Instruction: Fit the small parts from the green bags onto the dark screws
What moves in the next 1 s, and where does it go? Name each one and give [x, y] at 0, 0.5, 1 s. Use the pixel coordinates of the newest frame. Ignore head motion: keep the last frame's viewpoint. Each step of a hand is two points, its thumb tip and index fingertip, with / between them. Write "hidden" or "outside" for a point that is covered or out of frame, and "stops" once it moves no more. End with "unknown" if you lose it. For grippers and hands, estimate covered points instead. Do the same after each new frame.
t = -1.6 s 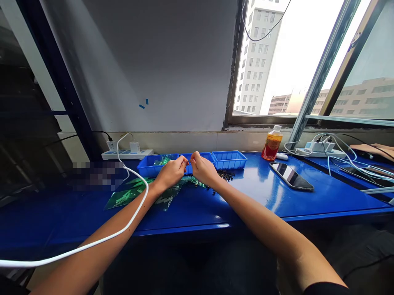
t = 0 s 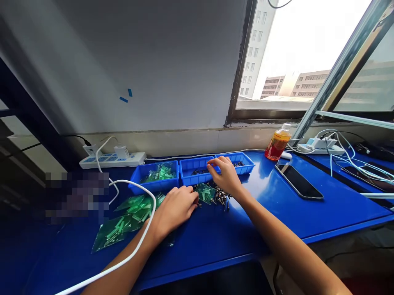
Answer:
dark screw: hidden [190, 188] [187, 196]
left hand: [194, 205]/[194, 207] [184, 200]/[186, 203] [182, 202]/[188, 204]
right hand: [208, 166]/[205, 167] [194, 186]/[191, 188] [190, 197]/[186, 198]

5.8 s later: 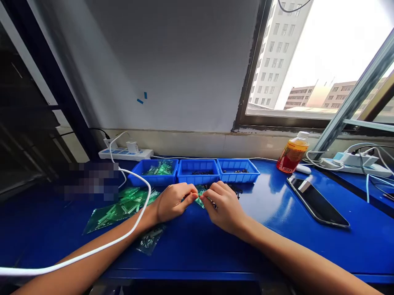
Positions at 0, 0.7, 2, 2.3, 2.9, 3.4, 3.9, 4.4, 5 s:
left hand: [198, 193]/[195, 200] [194, 201]/[195, 206] [196, 198]/[195, 206] stops

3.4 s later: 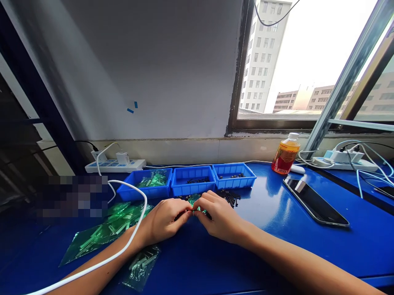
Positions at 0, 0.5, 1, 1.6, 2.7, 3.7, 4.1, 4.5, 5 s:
dark screw: [193, 211] [192, 211] [194, 207] [194, 208] [198, 202] [197, 198] stops
left hand: [190, 212]/[191, 219] [191, 212]/[191, 219] [189, 210]/[192, 211] [189, 210]/[190, 215] [194, 202]/[195, 205] [194, 199]/[195, 201] [194, 199]/[196, 202] [195, 201]/[195, 203] [194, 200]/[191, 210]
right hand: [196, 211]/[194, 214] [196, 211]/[194, 214] [195, 208]/[195, 211] [198, 209]/[195, 211] [201, 201]/[201, 208] [198, 200]/[201, 202] [202, 199]/[198, 199] stops

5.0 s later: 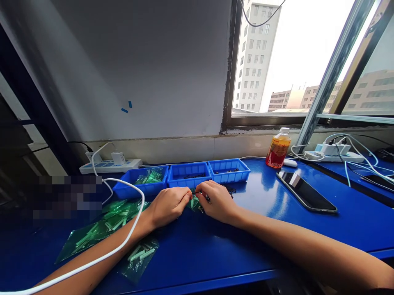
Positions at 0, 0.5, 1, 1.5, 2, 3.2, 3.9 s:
dark screw: [193, 193] [216, 173] [213, 175] hidden hidden hidden hidden
left hand: [190, 194]/[188, 204] [192, 198]/[192, 203] [193, 207]/[203, 203] [194, 211]/[197, 212] [186, 195]/[187, 194] [195, 178]/[194, 180] [222, 156]/[218, 151]
right hand: [199, 194]/[196, 196] [215, 173]/[221, 181] [214, 174]/[221, 180] [215, 176]/[223, 181] [206, 181]/[204, 176] [208, 187]/[208, 187] [208, 187]/[207, 187]

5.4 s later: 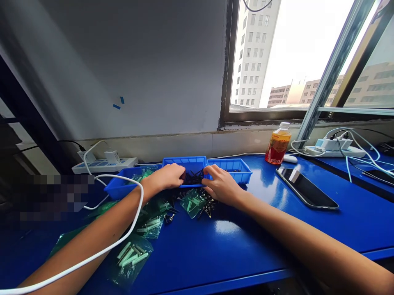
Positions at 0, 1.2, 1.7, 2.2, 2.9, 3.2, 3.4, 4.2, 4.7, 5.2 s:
blue plastic bin: [230, 171] [230, 171] [230, 171] [231, 169] [239, 165] [238, 167] [232, 167] stops
dark screw: hidden hidden hidden hidden hidden hidden hidden [198, 198] [200, 192] [198, 187]
left hand: [180, 180]/[181, 183] [203, 161]/[200, 163] [214, 157]/[218, 154] [179, 177]/[182, 176] [225, 183]/[224, 181] [221, 191]/[224, 193] [207, 190]/[213, 194] [201, 167]/[205, 168] [185, 204]/[191, 198] [193, 188]/[194, 187]
right hand: [204, 186]/[203, 186] [202, 184]/[202, 183] [204, 180]/[203, 180] [208, 173]/[206, 167] [224, 162]/[224, 165] [221, 169]/[220, 171] [215, 173]/[216, 175] [202, 201]/[199, 201] [203, 194]/[201, 195] [203, 191]/[201, 191]

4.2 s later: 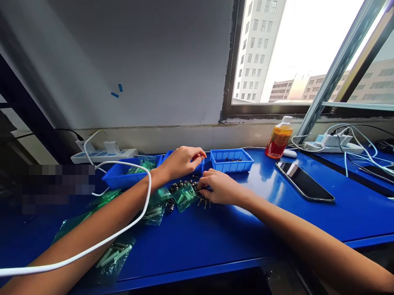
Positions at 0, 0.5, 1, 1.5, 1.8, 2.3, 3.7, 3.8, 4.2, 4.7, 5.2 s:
dark screw: [198, 189] [200, 183] [199, 178] [194, 181] [193, 183] [193, 183] [195, 185] [195, 185] [195, 186] [196, 190] [196, 191]
left hand: [202, 159]/[205, 160] [186, 194]/[191, 189] [193, 179]/[195, 178] [187, 182]/[190, 183] [187, 182]/[189, 185] [188, 184]/[190, 187] [191, 187]/[191, 189] [191, 187]/[191, 189] [192, 188]/[191, 191] [192, 190]/[193, 194] [194, 192]/[192, 196]
right hand: [202, 192]/[199, 192] [203, 185]/[201, 186] [203, 182]/[201, 182] [200, 185]/[198, 186] [198, 185]/[196, 182] [198, 185]/[195, 186] [201, 186]/[197, 188] [201, 186]/[197, 187] [199, 189]/[196, 190] [200, 191]/[198, 198] [200, 193]/[197, 199]

